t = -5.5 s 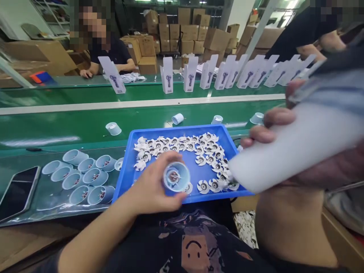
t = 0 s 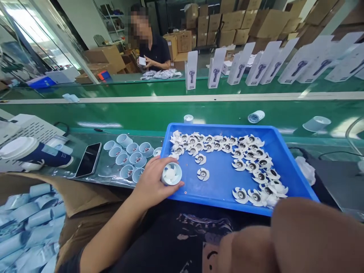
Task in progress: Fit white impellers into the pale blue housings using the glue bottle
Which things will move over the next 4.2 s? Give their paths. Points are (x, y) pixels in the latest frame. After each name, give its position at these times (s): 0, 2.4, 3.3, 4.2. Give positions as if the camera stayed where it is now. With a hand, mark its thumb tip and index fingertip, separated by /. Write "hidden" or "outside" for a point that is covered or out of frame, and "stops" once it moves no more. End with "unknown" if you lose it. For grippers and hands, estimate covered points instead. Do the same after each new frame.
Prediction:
pale blue housing: (172, 174) (171, 122) stops
pale blue housing: (146, 149) (147, 135) (267, 203) (162, 156)
left hand: (178, 180)/(175, 164) (136, 130)/(148, 120) (284, 226)/(272, 193) (174, 160)/(166, 144)

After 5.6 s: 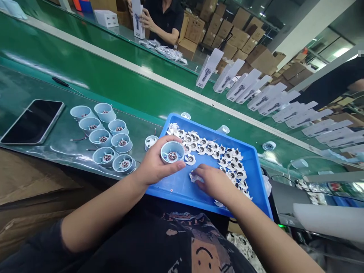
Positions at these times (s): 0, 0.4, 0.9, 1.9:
pale blue housing: (172, 153) (169, 151) (191, 175) (157, 95)
white impeller: (194, 176) (195, 174) (218, 174) (158, 93)
left hand: (186, 165)/(179, 144) (183, 162)/(173, 139) (196, 187)/(199, 161) (157, 103)/(155, 92)
right hand: (196, 180)/(194, 174) (193, 178)/(194, 174) (222, 174)/(209, 171) (234, 219)/(225, 209)

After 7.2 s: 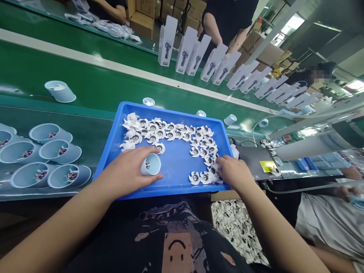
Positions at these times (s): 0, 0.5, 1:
pale blue housing: (150, 165) (159, 169) (162, 181)
white impeller: (217, 166) (192, 166) (163, 178)
left hand: (163, 174)/(160, 153) (166, 179)/(167, 154) (167, 180)/(174, 166)
right hand: (215, 167)/(217, 165) (199, 166)/(189, 161) (167, 178)/(163, 175)

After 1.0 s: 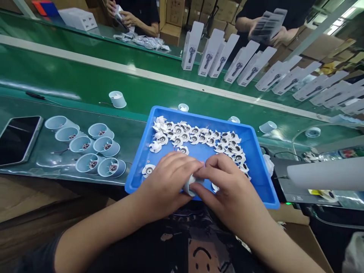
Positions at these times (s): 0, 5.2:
white glue bottle: (327, 174) outside
pale blue housing: (191, 184) (155, 110)
right hand: (196, 182)/(193, 179) outside

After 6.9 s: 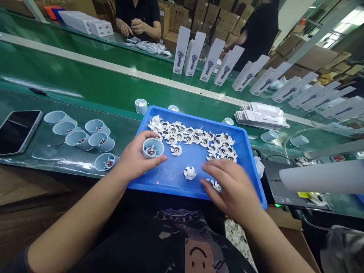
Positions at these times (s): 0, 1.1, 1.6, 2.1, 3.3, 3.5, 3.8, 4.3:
pale blue housing: (152, 149) (173, 181) (169, 178) (170, 174) hidden hidden (229, 182) (204, 179)
white impeller: (190, 173) (171, 183) (166, 179) (168, 176) (165, 169) (158, 169) (151, 171) (166, 183)
left hand: (167, 157)/(157, 138) (176, 183)/(181, 169) (182, 182)/(176, 164) (182, 175)/(178, 159) (157, 146)/(179, 147) (155, 157)/(174, 147) (148, 161)/(167, 148) (183, 194)/(190, 167)

